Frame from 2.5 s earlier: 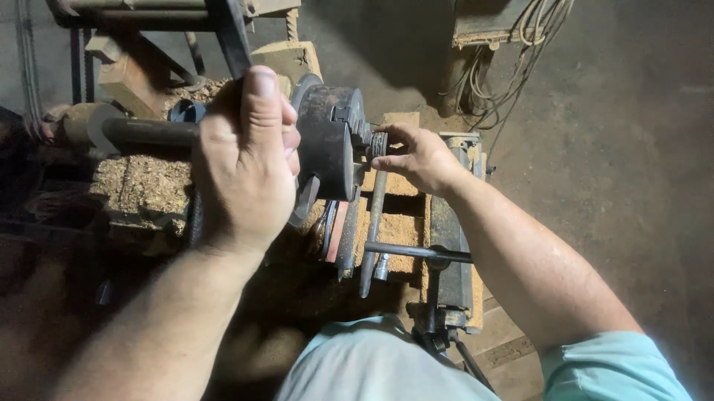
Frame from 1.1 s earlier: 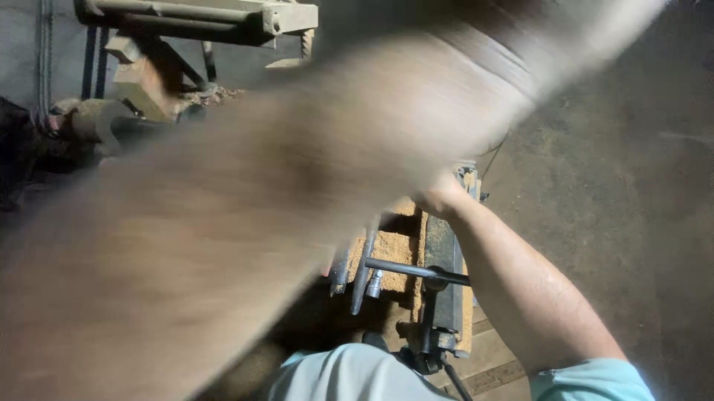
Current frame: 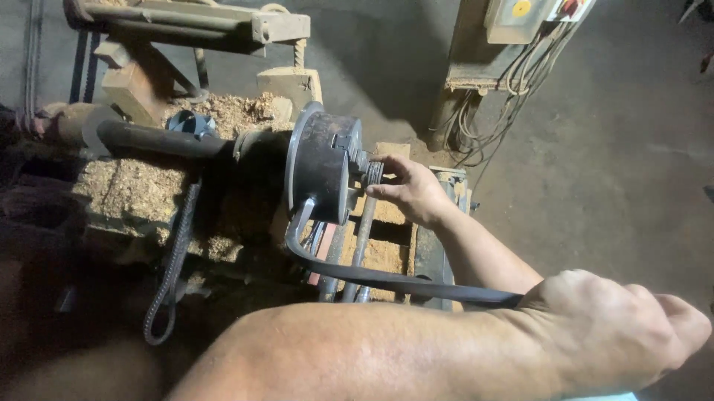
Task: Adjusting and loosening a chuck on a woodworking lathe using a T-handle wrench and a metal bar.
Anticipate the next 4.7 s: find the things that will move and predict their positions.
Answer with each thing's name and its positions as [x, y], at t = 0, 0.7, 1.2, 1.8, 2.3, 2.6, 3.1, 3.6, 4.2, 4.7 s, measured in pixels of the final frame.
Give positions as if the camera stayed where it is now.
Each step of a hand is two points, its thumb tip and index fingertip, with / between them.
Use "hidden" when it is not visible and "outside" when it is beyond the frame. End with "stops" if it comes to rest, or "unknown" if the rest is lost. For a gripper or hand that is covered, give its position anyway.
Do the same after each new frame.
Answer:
long bent metal bar: [469, 294] [461, 290] [453, 291] [442, 287] [451, 288] [445, 289] [433, 290] [432, 289] [433, 289] [403, 283]
left hand: [639, 334]/[652, 307] [617, 332]/[639, 317] [603, 328]/[617, 313] [594, 333]/[615, 324] [620, 353]/[639, 351] [595, 344]/[614, 344] [583, 346]/[598, 354] [556, 342]/[572, 342] [458, 284]/[463, 284] [348, 251]/[355, 266]
right hand: [368, 191]/[370, 159] [366, 191]/[368, 157] [362, 190]/[365, 157] [360, 192]/[363, 160] [377, 216]/[374, 213] [384, 190]/[384, 195] [378, 183]/[379, 194] [378, 195]/[378, 200] [391, 183]/[390, 184] [420, 229]/[426, 225]

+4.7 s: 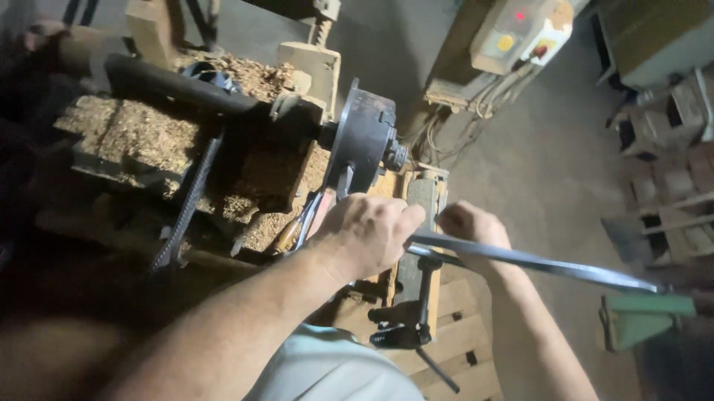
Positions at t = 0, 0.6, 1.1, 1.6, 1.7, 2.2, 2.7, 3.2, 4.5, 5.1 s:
long bent metal bar: [457, 246] [439, 240] [434, 252] [307, 312] [292, 302] [290, 270] [322, 229] stops
round black lathe chuck: [361, 140] [361, 140] [361, 140] [361, 140] [361, 140] [361, 140] [361, 140] [361, 140] [339, 145] [355, 149]
rebar rod with looped end: [190, 205] [190, 205] [190, 205] [190, 205] [190, 205] [190, 205] [190, 205] [190, 205] [170, 224] [184, 220]
left hand: [409, 217]/[409, 232] [417, 248]/[386, 241] [435, 271]/[394, 255] [265, 341]/[253, 350] [241, 345]/[227, 358] [266, 309]/[258, 323] [322, 249]/[315, 247] [318, 263]/[316, 247] [152, 256]/[180, 256] [205, 249]/[174, 214]
right hand: [442, 213]/[445, 210] [440, 218]/[447, 231] [449, 213]/[457, 227] [462, 213]/[465, 225] [460, 213]/[464, 226] [456, 216]/[460, 230] [453, 218]/[455, 221] [455, 219]/[456, 220] [316, 117]/[340, 80] [337, 93]/[351, 75]

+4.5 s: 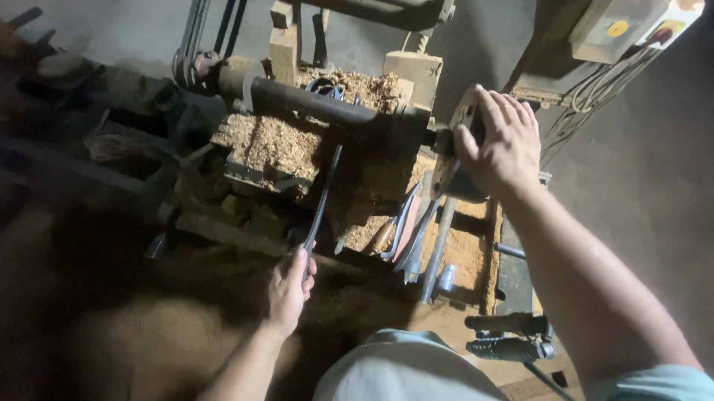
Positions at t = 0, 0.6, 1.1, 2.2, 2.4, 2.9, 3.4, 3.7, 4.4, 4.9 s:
round black lathe chuck: [469, 150] [478, 153] [505, 147] [489, 145] [505, 145] [506, 144] [491, 142] [507, 144] [506, 142] [520, 142]
rebar rod with looped end: [316, 223] [328, 220] hidden [367, 215] stops
left hand: [301, 251]/[317, 251] [338, 246]/[317, 214] [422, 174]/[417, 166] [446, 207]/[432, 211] [478, 162]/[457, 166] [489, 135]/[466, 147] [461, 197]/[437, 201] [497, 141]/[466, 146] [477, 198]/[456, 200] [482, 151]/[468, 142]
right hand: [458, 124]/[479, 86] [471, 99]/[480, 80] [543, 223]/[543, 226] [555, 230]/[559, 236] [557, 227]/[559, 236] [556, 227]/[559, 234] [553, 227]/[557, 233] [557, 228]/[559, 234] [561, 188]/[560, 174] [533, 168]/[535, 151]

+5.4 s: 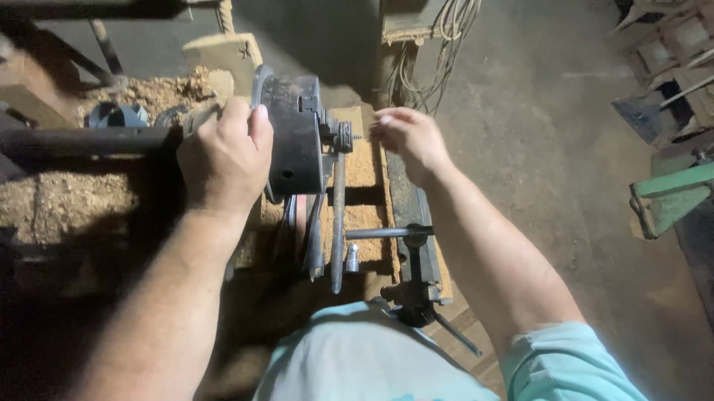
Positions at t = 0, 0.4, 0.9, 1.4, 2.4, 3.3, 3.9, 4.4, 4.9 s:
left hand: [260, 108]/[255, 124] [284, 219]/[275, 232] [269, 132]/[259, 150] [284, 230]/[272, 246] [301, 259]/[295, 274] [303, 118]/[287, 89] [322, 80]/[306, 88] [325, 300]/[307, 252] [292, 336]/[290, 319]
right hand: [379, 119]/[374, 113] [384, 122]/[379, 121] [380, 132]/[375, 133] [377, 138]/[373, 142] [376, 140]/[371, 140] [372, 154]/[371, 153] [374, 152]/[373, 158] [375, 148]/[372, 148] [377, 168]/[374, 178]

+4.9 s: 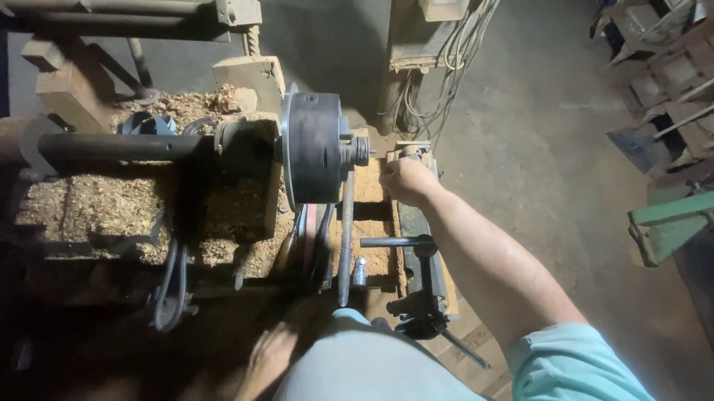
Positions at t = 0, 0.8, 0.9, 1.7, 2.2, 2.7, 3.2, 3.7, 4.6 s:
left hand: [296, 348]/[296, 330] [296, 241]/[282, 220] [291, 216]/[275, 195] [303, 212]/[298, 225] [304, 148]/[282, 153] [305, 218]/[293, 227] [303, 147]/[285, 157] [296, 152]/[283, 166] [318, 251]/[308, 265]
right hand: [391, 179]/[387, 189] [385, 182]/[383, 187] [385, 182]/[383, 184] [379, 177]/[380, 176] stops

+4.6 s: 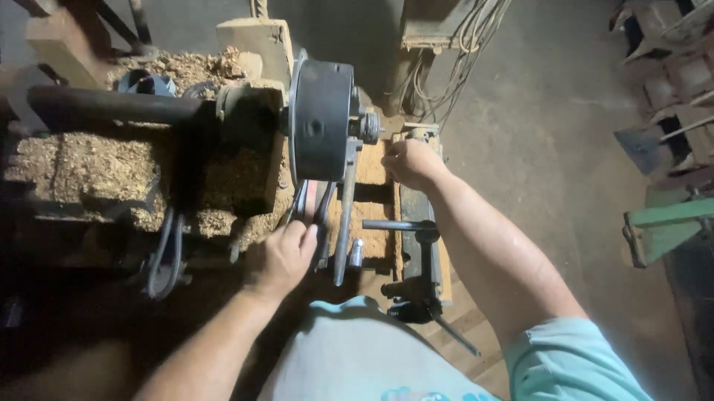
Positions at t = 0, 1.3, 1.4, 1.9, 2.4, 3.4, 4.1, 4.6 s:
long bent metal bar: [321, 212] [321, 212] [321, 212] [316, 221] [312, 219] [225, 370] [417, 265] [443, 242]
left hand: [318, 230]/[307, 244] [307, 277]/[298, 274] [308, 276]/[298, 271] [313, 271]/[300, 254] [308, 254]/[303, 251] outside [326, 269]/[332, 259] [347, 248]/[351, 235]
right hand: [384, 160]/[386, 161] [384, 164]/[383, 166] [384, 162]/[383, 164] [380, 165]/[383, 168] [377, 168]/[383, 172] [333, 283]/[320, 242] [539, 278]/[540, 241] [578, 249]/[573, 205]

